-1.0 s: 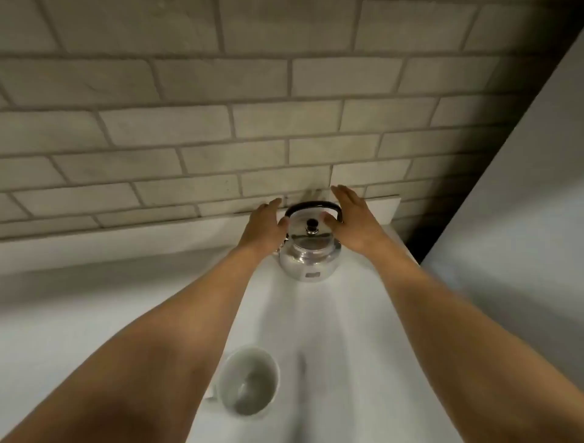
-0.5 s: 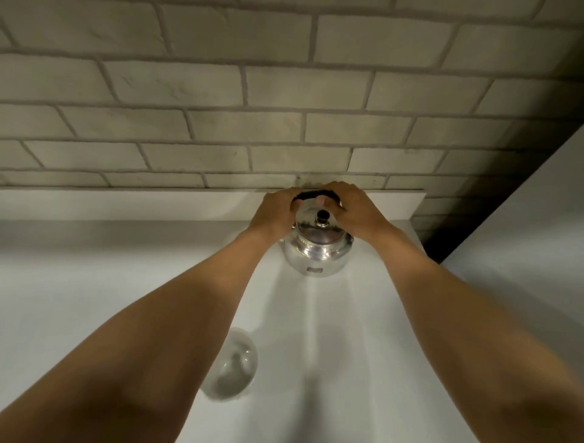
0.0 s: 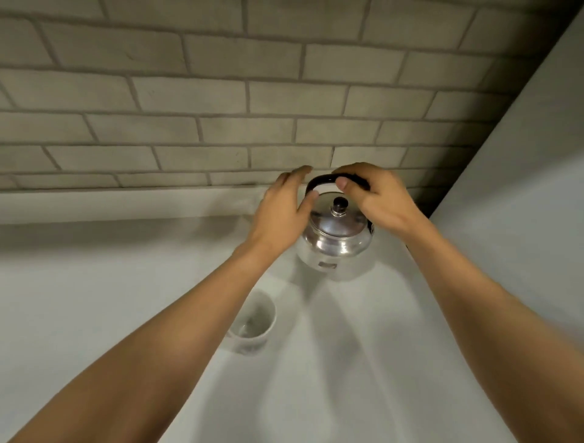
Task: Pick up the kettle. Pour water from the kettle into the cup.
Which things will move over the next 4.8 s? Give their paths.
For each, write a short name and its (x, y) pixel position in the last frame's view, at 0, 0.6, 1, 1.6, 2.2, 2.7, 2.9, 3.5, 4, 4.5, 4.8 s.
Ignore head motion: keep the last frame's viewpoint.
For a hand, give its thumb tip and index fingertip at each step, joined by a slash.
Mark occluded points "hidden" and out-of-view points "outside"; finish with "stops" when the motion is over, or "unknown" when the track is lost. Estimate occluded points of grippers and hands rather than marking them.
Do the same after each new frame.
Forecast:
silver kettle with black handle: (335, 232) (371, 315) (361, 326) (356, 305) (354, 297) (361, 294) (363, 295) (368, 294) (367, 292) (361, 292) (357, 291)
left hand: (313, 192)/(310, 171) (370, 329)/(352, 282) (356, 342)/(335, 298) (347, 314)/(320, 278) (348, 309)/(320, 274) (351, 308)/(321, 272) (353, 309)/(322, 273) (354, 307)/(323, 272) (352, 305)/(321, 270) (346, 305)/(314, 271) (343, 305)/(310, 270)
right hand: (341, 179)/(331, 176) (366, 248)/(356, 243) (330, 271)/(326, 263) (284, 261)/(282, 253) (266, 270)/(265, 266) (259, 274)/(262, 266) (262, 276)/(262, 268) (263, 270)/(266, 264) (257, 269)/(260, 263) (248, 272)/(252, 263) (245, 270)/(252, 262)

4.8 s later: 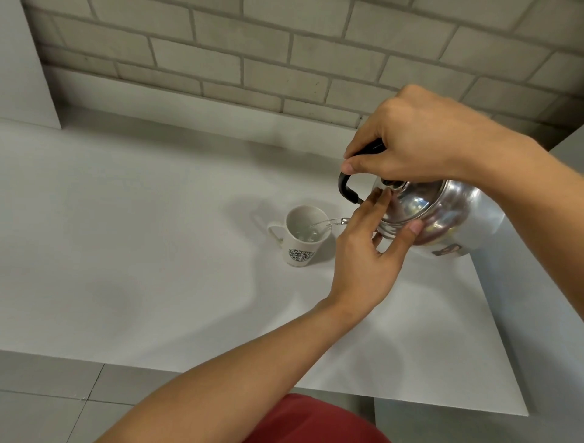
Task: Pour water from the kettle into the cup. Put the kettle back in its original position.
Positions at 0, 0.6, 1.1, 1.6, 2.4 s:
silver kettle with black handle: (434, 205) (417, 231) (413, 243) (415, 219) (372, 161)
left hand: (411, 220)/(385, 186) (407, 241)/(389, 206) (398, 241)/(386, 232) (394, 170)/(399, 161) (356, 126)/(359, 124)
right hand: (339, 160)/(341, 160) (378, 167)/(376, 161) (429, 181)/(427, 171) (435, 166)/(436, 154) (408, 137)/(405, 127)

